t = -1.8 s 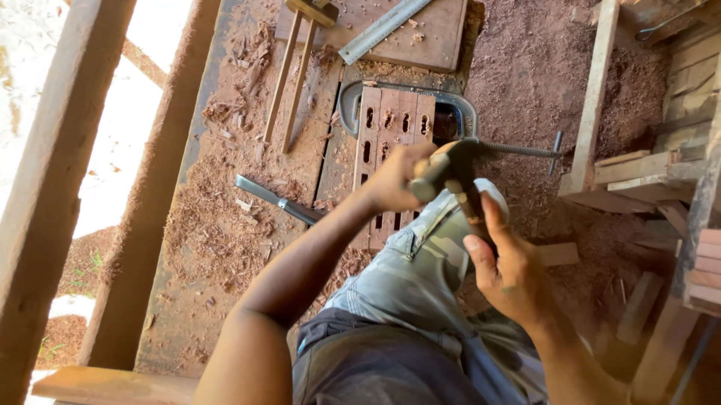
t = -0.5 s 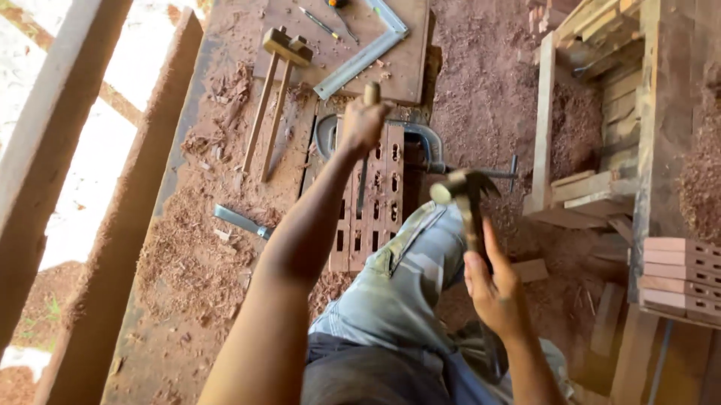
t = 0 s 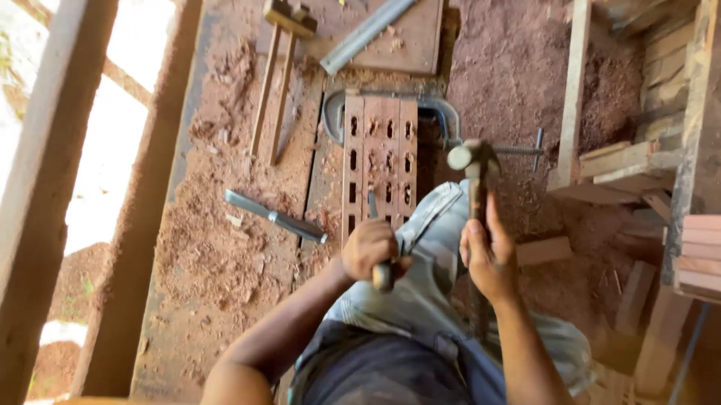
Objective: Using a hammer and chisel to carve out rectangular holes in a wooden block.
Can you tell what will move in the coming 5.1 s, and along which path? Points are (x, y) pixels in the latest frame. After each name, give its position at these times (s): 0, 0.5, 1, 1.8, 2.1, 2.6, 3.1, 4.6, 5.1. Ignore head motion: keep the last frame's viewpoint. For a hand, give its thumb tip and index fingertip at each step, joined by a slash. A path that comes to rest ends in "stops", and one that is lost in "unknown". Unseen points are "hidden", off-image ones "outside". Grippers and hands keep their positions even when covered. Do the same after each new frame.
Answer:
claw hammer with wooden handle: (478, 202) (476, 198) (468, 198) (416, 213) (675, 266) (446, 200) (476, 201) (473, 202) (515, 209)
narrow chisel with wooden handle: (379, 245) (320, 179) (372, 189) (382, 179) (385, 179) (381, 156) (376, 262) (330, 160) (375, 190)
left hand: (400, 263)/(390, 261) (343, 169)/(335, 180) (399, 187)/(381, 192) (406, 182)/(402, 178) (404, 179)/(393, 186) (402, 160)/(398, 157) (404, 270)/(394, 271) (349, 142)/(346, 144) (396, 184)/(387, 186)
right hand: (476, 227)/(487, 194) (472, 227)/(483, 192) (456, 231)/(477, 190) (436, 253)/(441, 205) outside (444, 240)/(460, 195) (457, 222)/(482, 189) (457, 227)/(481, 190) (492, 243)/(538, 212)

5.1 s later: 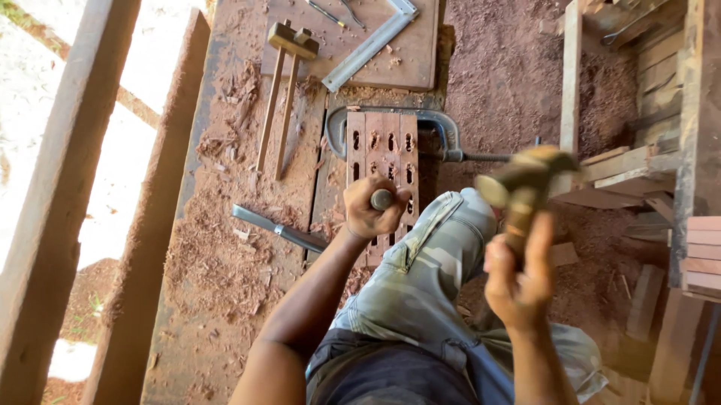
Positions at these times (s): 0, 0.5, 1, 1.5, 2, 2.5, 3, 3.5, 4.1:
claw hammer with wooden handle: (520, 214) (477, 201) (451, 218) (471, 200) (468, 204) (453, 208) (458, 208) (475, 202) (525, 55)
narrow chisel with wooden handle: (381, 200) (384, 184) (373, 259) (397, 111) (374, 123) (376, 117) (371, 162) (382, 113) (384, 105)
left hand: (402, 193)/(392, 196) (410, 186)/(396, 178) (404, 261)/(390, 266) (422, 99)/(411, 113) (379, 92)/(380, 108) (406, 115)/(386, 110) (402, 142)/(390, 154) (399, 94)/(392, 92) (399, 100)/(393, 106)
right hand: (499, 249)/(544, 216) (476, 251)/(492, 210) (450, 245)/(461, 208) (464, 230)/(484, 195) (460, 232)/(481, 198) (450, 237)/(469, 202) (450, 236)/(469, 202) (464, 228)/(487, 194) (516, 44)/(522, 7)

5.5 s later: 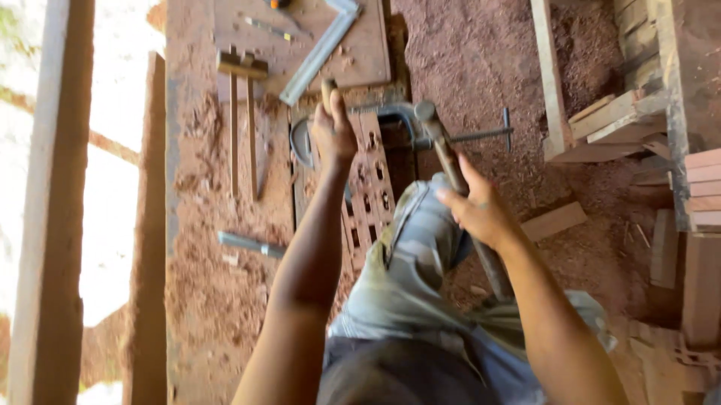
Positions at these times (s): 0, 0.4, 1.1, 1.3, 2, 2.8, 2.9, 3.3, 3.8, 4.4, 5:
claw hammer with wooden handle: (449, 164) (451, 170) (448, 175) (455, 171) (464, 169) (564, 182) (562, 238) (435, 203) (430, 188) (473, 185) (478, 180)
narrow chisel with wooden handle: (335, 118) (342, 130) (317, 153) (310, 176) (333, 181) (363, 185) (360, 184) (352, 182) (352, 183) (357, 147) (371, 273)
left hand: (338, 91)/(342, 115) (347, 105)/(351, 120) (324, 143)/(332, 143) (325, 168)/(322, 161) (348, 190)/(356, 188) (386, 179)/(373, 187) (385, 180)/(371, 188) (377, 173)/(365, 181) (379, 188)/(366, 184) (375, 135)/(370, 145) (401, 289)/(395, 280)
right hand: (437, 192)/(450, 153) (437, 198)/(455, 154) (438, 208)/(451, 161) (439, 204)/(457, 155) (444, 197)/(469, 155) (530, 195)/(555, 177) (632, 173)/(597, 202) (438, 229)/(446, 183) (437, 228)/(436, 182) (458, 210)/(471, 163) (458, 205)/(478, 161)

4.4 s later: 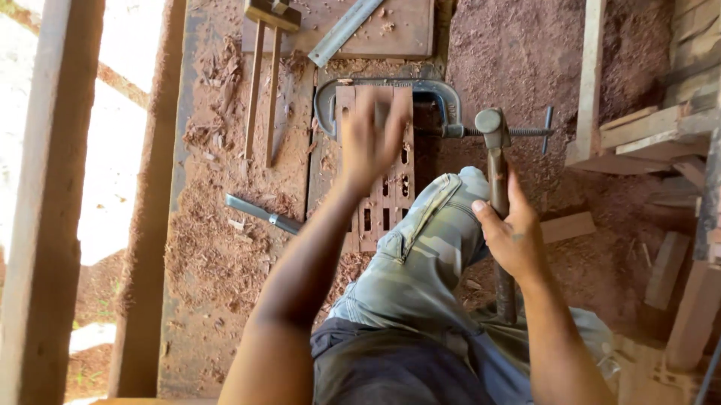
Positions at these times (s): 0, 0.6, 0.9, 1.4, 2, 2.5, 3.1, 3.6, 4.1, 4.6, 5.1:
claw hammer with wooden handle: (497, 180) (502, 176) (501, 176) (507, 181) (683, 269) (464, 193) (482, 183) (474, 185) (476, 184) (480, 192) (479, 185)
narrow chisel with wooden handle: (380, 124) (377, 257) (320, 207) (323, 152) (381, 158) (371, 255) (369, 87) (347, 86) (339, 135) (363, 89) (376, 53)
left hand: (401, 114)/(394, 124) (405, 277)/(400, 267) (366, 232)/(366, 234) (323, 144)/(322, 132) (403, 146)/(390, 154) (403, 255)/(387, 262) (386, 56)/(383, 69) (364, 87)/(354, 83) (366, 123)/(359, 119) (380, 64)/(375, 71) (392, 66)/(381, 54)
right hand: (476, 203)/(498, 157) (477, 199)/(505, 155) (482, 200)/(509, 157) (485, 198)/(510, 156) (640, 246)/(701, 254) (460, 223)/(480, 179) (465, 210)/(494, 168) (459, 217)/(486, 174) (458, 218)/(486, 174) (464, 220)/(491, 178) (463, 222)/(492, 180)

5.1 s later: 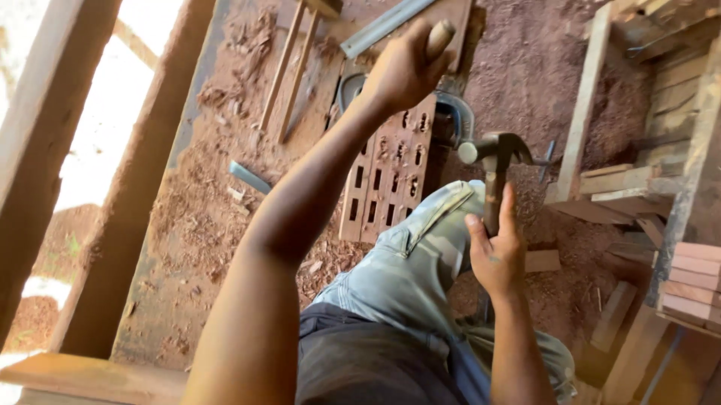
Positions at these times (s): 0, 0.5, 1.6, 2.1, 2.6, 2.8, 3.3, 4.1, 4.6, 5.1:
claw hammer with wooden handle: (493, 194) (491, 201) (457, 215) (449, 216) (464, 199) (488, 213) (499, 209) stops
narrow chisel with wooden handle: (431, 51) (384, 110) (375, 123) (380, 129) (351, 78) (303, 112) (402, 151) (442, 156) (453, 163) (455, 172)
left hand: (442, 66)/(435, 54) (416, 102)/(402, 112) (396, 123)/(384, 138) (385, 116)/(388, 133) (349, 107)/(336, 99) (329, 127)/(317, 116) (425, 152)/(417, 110) (468, 171)/(460, 155) (476, 177)/(468, 159) (479, 186)/(471, 169)
right hand: (471, 224)/(505, 192) (467, 226)/(502, 194) (442, 251)/(470, 219) (436, 248)/(463, 215) (455, 240)/(473, 207) (463, 239)/(495, 201) (476, 233)/(509, 196) stops

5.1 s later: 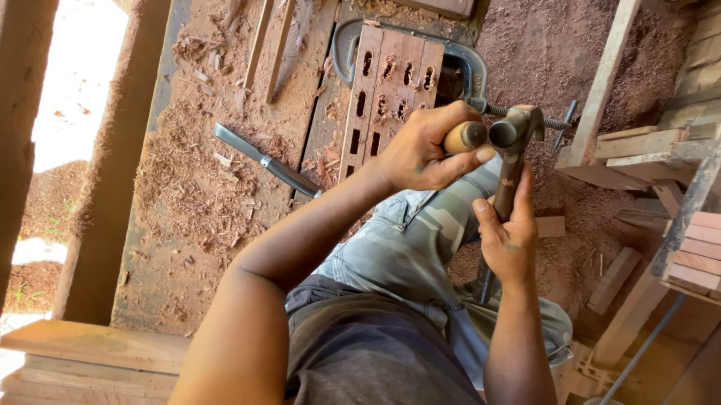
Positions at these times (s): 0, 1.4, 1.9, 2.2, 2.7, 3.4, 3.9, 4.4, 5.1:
claw hammer with wooden handle: (510, 174) (520, 179) (691, 254) (512, 193) (487, 170) (515, 166) (520, 172) (517, 168) (511, 169)
narrow chisel with wooden handle: (462, 138) (374, 127) (442, 145) (438, 147) (449, 109) (461, 65) (408, 131) (372, 128) (333, 120)
left hand: (490, 156)/(481, 135) (407, 141)/(403, 134) (471, 156)/(452, 147) (465, 161)/(445, 150) (456, 169)/(456, 164) (492, 83)/(483, 74) (456, 130)/(433, 136) (395, 123)/(380, 136) (318, 103)/(317, 109)
right hand: (480, 200)/(525, 163) (490, 207)/(535, 167) (650, 228)/(652, 223) (519, 228)/(542, 188) (496, 211)/(512, 163) (486, 196)/(526, 156) (491, 191)/(530, 150) (491, 189)/(527, 145) (486, 190)/(524, 150)

